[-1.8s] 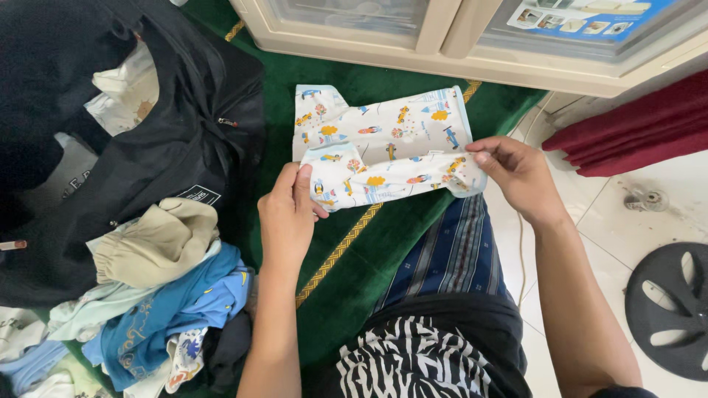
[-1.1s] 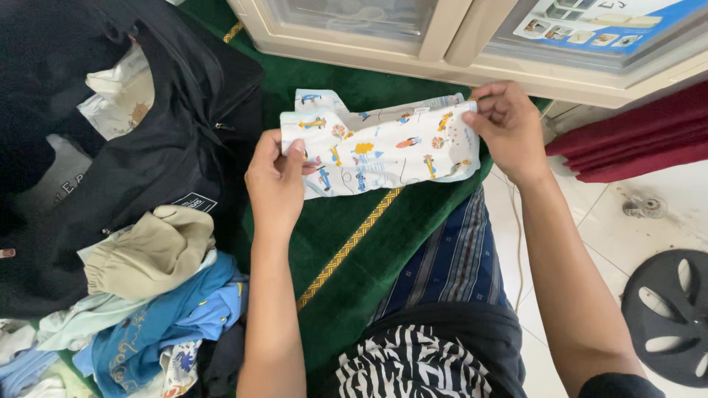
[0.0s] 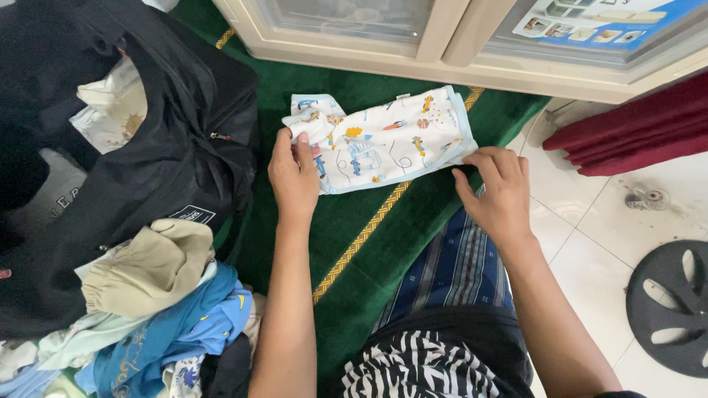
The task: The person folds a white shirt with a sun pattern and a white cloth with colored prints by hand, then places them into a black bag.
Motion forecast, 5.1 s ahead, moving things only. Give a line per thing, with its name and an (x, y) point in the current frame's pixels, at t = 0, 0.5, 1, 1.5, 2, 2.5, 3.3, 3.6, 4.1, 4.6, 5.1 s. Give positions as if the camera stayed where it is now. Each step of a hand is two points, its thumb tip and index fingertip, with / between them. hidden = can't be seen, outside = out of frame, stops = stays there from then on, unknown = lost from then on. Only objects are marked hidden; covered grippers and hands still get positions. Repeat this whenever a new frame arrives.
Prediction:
left hand: (305, 136)/(304, 132) (307, 137)/(305, 133) (306, 136)/(304, 132) (296, 134)/(299, 133) (298, 137)/(302, 135) (296, 140)/(300, 139) (287, 155)/(270, 138) (410, 173)/(413, 160) (428, 174)/(431, 156) stops
right hand: (458, 174)/(467, 161) (464, 150)/(473, 144) (464, 114)/(466, 112) (448, 101)/(459, 95) (450, 149)/(448, 122) (452, 122)/(451, 107) (469, 169)/(470, 152) (463, 154)/(471, 150) (463, 162)/(468, 154) (476, 135)/(476, 124) (454, 133)/(465, 118)

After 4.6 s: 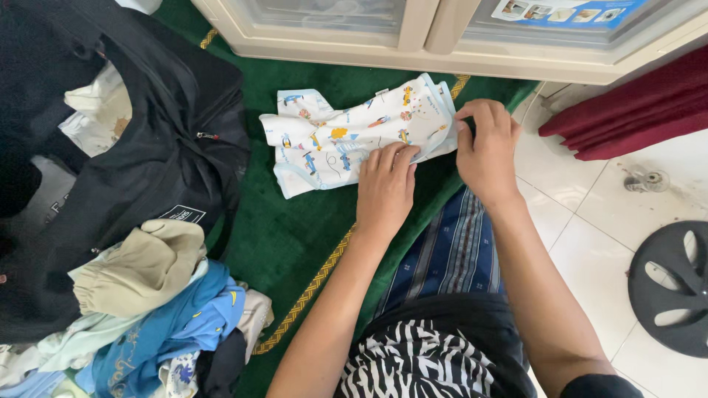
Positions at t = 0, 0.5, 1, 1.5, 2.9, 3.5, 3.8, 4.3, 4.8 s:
white printed baby shirt: (361, 132) (360, 132) (360, 133) (358, 136) (355, 143) (371, 162) (373, 177) (372, 181) (364, 185)
left hand: (413, 167)/(415, 148) (411, 168)/(413, 150) (389, 168)/(399, 149) (278, 146)/(262, 131) (266, 149)/(270, 145) (293, 240)/(294, 229) (313, 272)/(313, 262) (316, 288)/(317, 282) (329, 277)/(321, 258)
right hand: (461, 127)/(460, 116) (439, 126)/(450, 110) (464, 111)/(459, 103) (411, 93)/(428, 84) (449, 112)/(449, 100) (492, 203)/(495, 197) (485, 231)/(481, 226) (481, 236)/(471, 227) (449, 236)/(440, 235)

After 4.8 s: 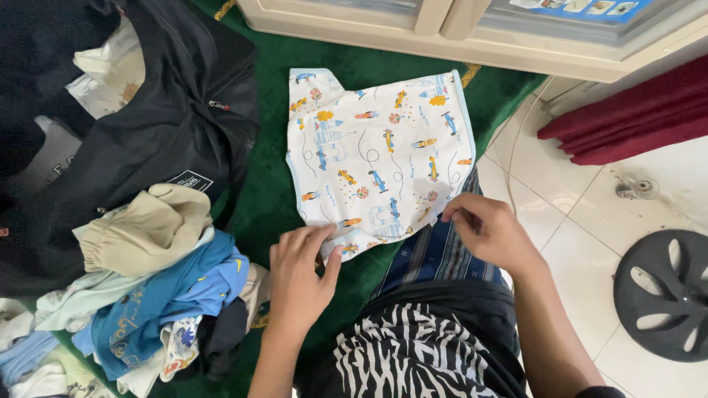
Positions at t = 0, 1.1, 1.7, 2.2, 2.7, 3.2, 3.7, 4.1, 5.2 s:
left hand: (338, 251)/(331, 231) (362, 185)/(348, 144) (333, 160)/(312, 124) (292, 142)/(290, 135) (296, 115)/(288, 111) (294, 114)/(282, 103) (294, 154)/(287, 156) (290, 149)/(283, 154) (361, 146)/(353, 113)
right hand: (458, 218)/(450, 216) (389, 170)/(399, 127) (349, 147)/(349, 105) (462, 76)/(462, 63) (449, 80)/(457, 72) (451, 73)/(462, 64) (462, 115)/(476, 113) (461, 107)/(473, 111) (373, 139)/(373, 105)

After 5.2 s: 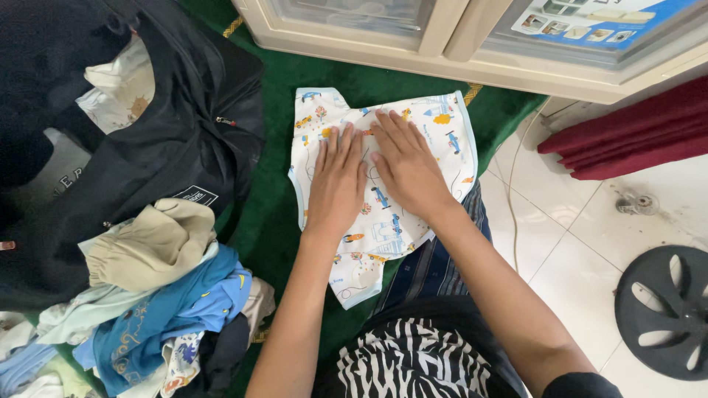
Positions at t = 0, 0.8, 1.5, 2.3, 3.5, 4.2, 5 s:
left hand: (364, 163)/(357, 131) (435, 152)/(436, 123) (451, 142)/(454, 106) (451, 139)/(459, 101) (355, 169)/(343, 132) (335, 173)/(319, 137) (335, 171)/(317, 136)
right hand: (377, 156)/(378, 123) (465, 96)/(467, 85) (463, 92)/(471, 88) (469, 106)/(468, 94) (413, 143)/(434, 108) (349, 133)/(344, 119) (330, 96)/(334, 82)

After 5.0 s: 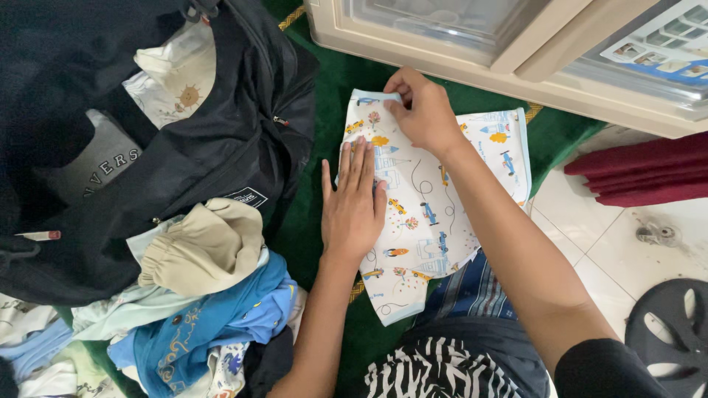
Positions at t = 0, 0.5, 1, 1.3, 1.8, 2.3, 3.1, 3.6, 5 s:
left hand: (383, 184)/(368, 146) (379, 184)/(369, 147) (382, 165)/(378, 133) (370, 160)/(357, 127) (386, 145)/(374, 110) (377, 136)/(358, 101) (373, 142)/(360, 102) (373, 142)/(360, 101) (374, 145)/(369, 105)
right hand: (385, 105)/(391, 90) (388, 139)/(382, 115) (386, 159)/(385, 123) (388, 156)/(392, 116) (392, 151)/(391, 116) (393, 152)/(393, 116) (391, 156)/(385, 116) (392, 149)/(391, 109) (393, 150)/(390, 112)

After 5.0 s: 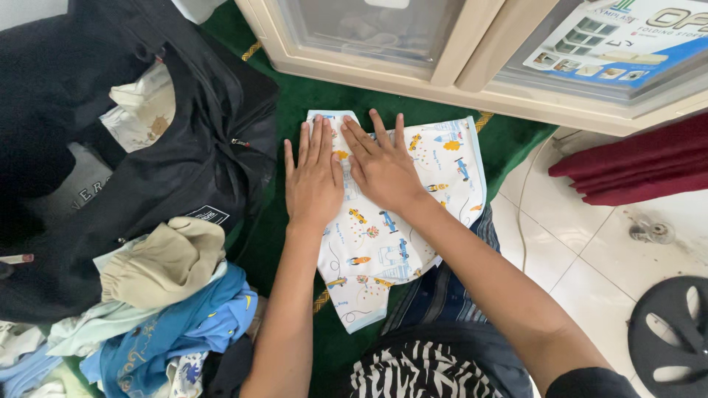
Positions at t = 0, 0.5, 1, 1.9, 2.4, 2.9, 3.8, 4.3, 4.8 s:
white printed baby shirt: (386, 209) (386, 209) (388, 205) (383, 205) (384, 212) (386, 228) stops
left hand: (334, 157)/(326, 121) (334, 157)/(327, 123) (293, 169)/(293, 150) (306, 158)/(301, 159) (306, 169)/(301, 165) (307, 189)/(301, 185) (308, 198)/(302, 193) (287, 199)/(294, 184) (286, 205)/(290, 179)
right hand: (351, 161)/(345, 126) (371, 159)/(362, 128) (400, 145)/(391, 135) (373, 144)/(369, 138) (466, 141)/(455, 132) (484, 178)/(475, 170) (341, 181)/(345, 149) (360, 222)/(338, 209) (347, 231)/(329, 215)

